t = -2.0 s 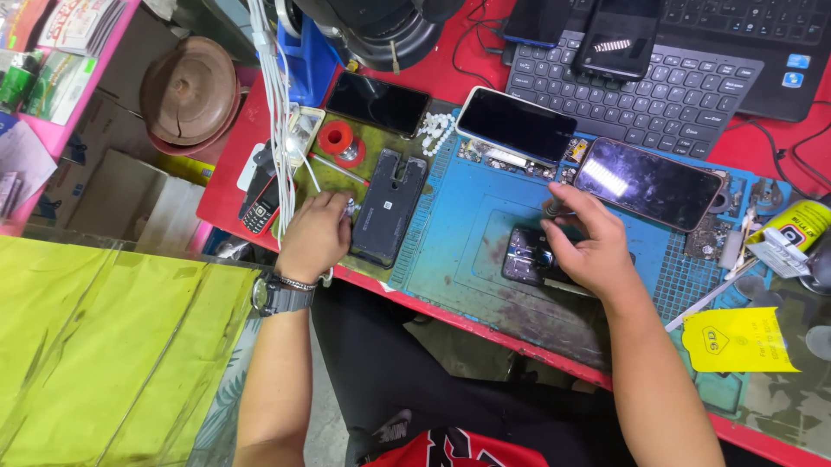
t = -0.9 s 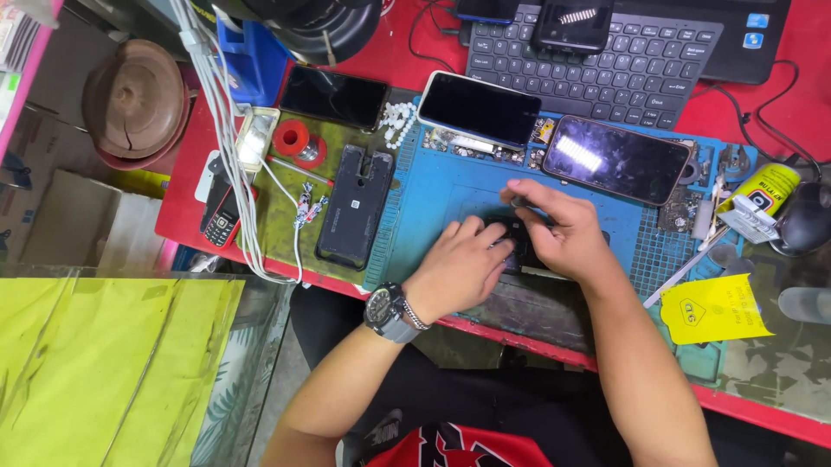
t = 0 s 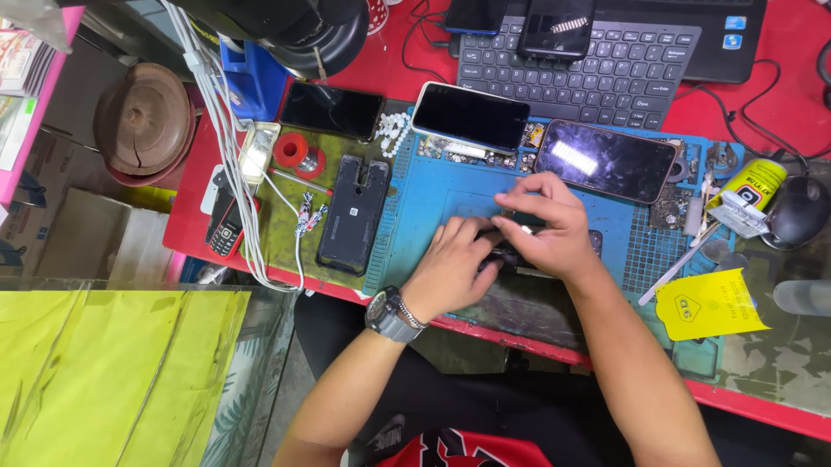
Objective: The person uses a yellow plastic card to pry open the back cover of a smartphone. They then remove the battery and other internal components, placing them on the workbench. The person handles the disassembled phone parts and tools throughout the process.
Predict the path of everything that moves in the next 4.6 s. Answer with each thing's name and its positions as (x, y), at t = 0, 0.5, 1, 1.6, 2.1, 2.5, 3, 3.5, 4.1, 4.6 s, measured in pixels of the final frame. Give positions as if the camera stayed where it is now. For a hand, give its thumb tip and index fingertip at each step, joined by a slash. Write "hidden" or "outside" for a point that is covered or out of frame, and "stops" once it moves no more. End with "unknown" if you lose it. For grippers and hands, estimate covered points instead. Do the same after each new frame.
small precision screwdriver: (517, 221) (510, 212) (518, 198) (512, 195) (502, 201) (487, 212) (487, 213) (491, 212) (494, 204) (505, 194)
left hand: (493, 268)/(500, 242) (500, 245)/(505, 221) (504, 237)/(500, 224) (466, 198)/(476, 194) (480, 234)/(481, 218) (476, 239)/(483, 222) (479, 238)/(487, 222) stops
right hand: (497, 215)/(498, 198) (506, 205)/(508, 193) (518, 200)/(526, 170) (510, 195)/(519, 165) (497, 202)/(502, 174) (475, 208)/(476, 196) (478, 214)/(480, 202) (487, 208)/(486, 200) (499, 204)/(490, 187) (505, 200)/(511, 169)

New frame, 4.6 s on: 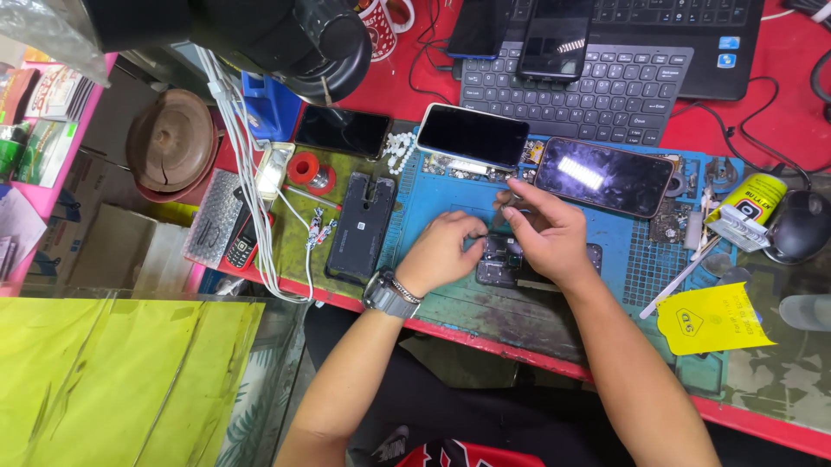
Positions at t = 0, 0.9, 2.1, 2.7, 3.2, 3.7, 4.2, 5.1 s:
small precision screwdriver: (505, 208) (517, 204) (497, 223) (520, 194) (516, 216) hidden hidden hidden
smartphone in white case: (473, 135) (473, 135) (473, 135) (472, 137) (480, 140) (478, 159) (501, 170) (523, 194)
left hand: (482, 244)/(487, 235) (477, 249)/(473, 243) (481, 248)/(481, 237) (466, 186)/(471, 166) (469, 172)/(484, 119) (474, 204)/(479, 136) (493, 216)/(512, 138) (501, 229)/(540, 156)
right hand: (506, 213)/(511, 184) (519, 203)/(528, 172) (495, 221)/(491, 199) (520, 204)/(524, 176) (500, 220)/(503, 186) (550, 220)/(533, 216) (535, 201)/(529, 197) (567, 174)/(555, 172)

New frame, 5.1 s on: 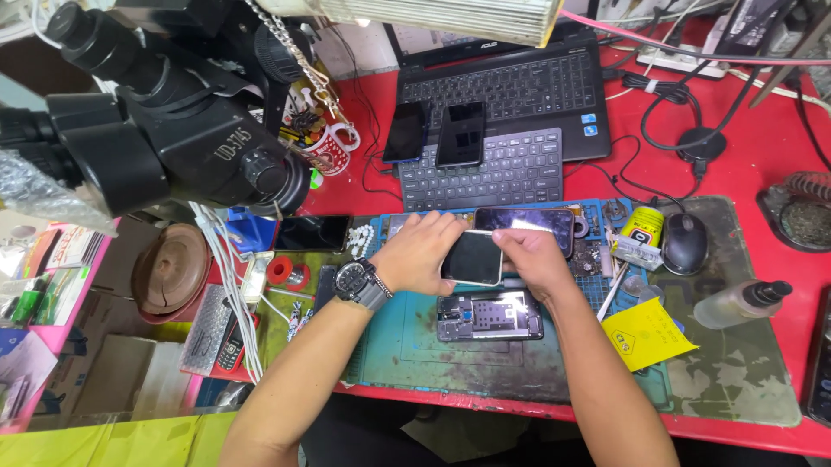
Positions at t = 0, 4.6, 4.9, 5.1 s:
right hand: (495, 235)/(488, 235) (506, 249)/(500, 243) (506, 246)/(501, 241) (515, 242)/(511, 237)

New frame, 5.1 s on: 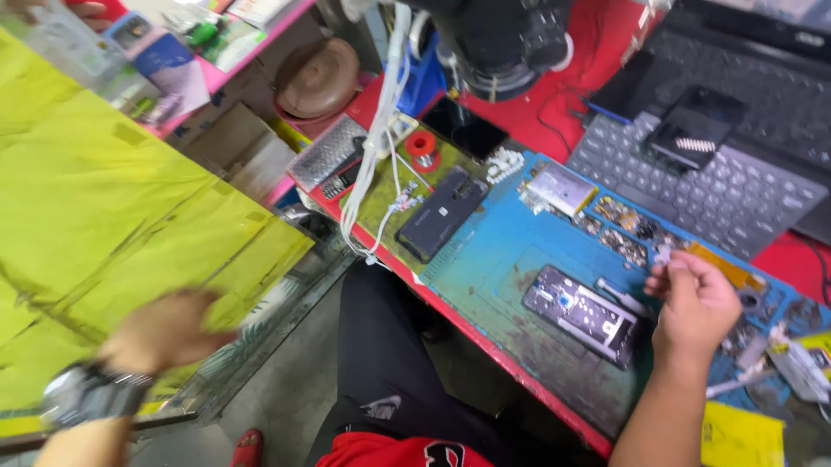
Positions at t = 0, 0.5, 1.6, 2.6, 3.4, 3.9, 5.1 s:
small precision screwdriver: (623, 298) (623, 298) (682, 255) (682, 268) (711, 265) (601, 247) (556, 249)
bubble-wrapped packet: (327, 153) (327, 153) (325, 152) (310, 182) (697, 130) stops
left hand: (240, 338)/(223, 296) (542, 321)/(574, 269) (305, 161)/(294, 163) (285, 207)/(286, 197) (642, 166)/(616, 126) (540, 318)/(547, 247) (535, 315)/(549, 244)
right hand: (675, 260)/(674, 253) (687, 323)/(697, 318) (683, 266)/(695, 261) (684, 265)/(699, 261) (685, 264)/(701, 254) (585, 264)/(635, 237) (559, 258)/(569, 245)

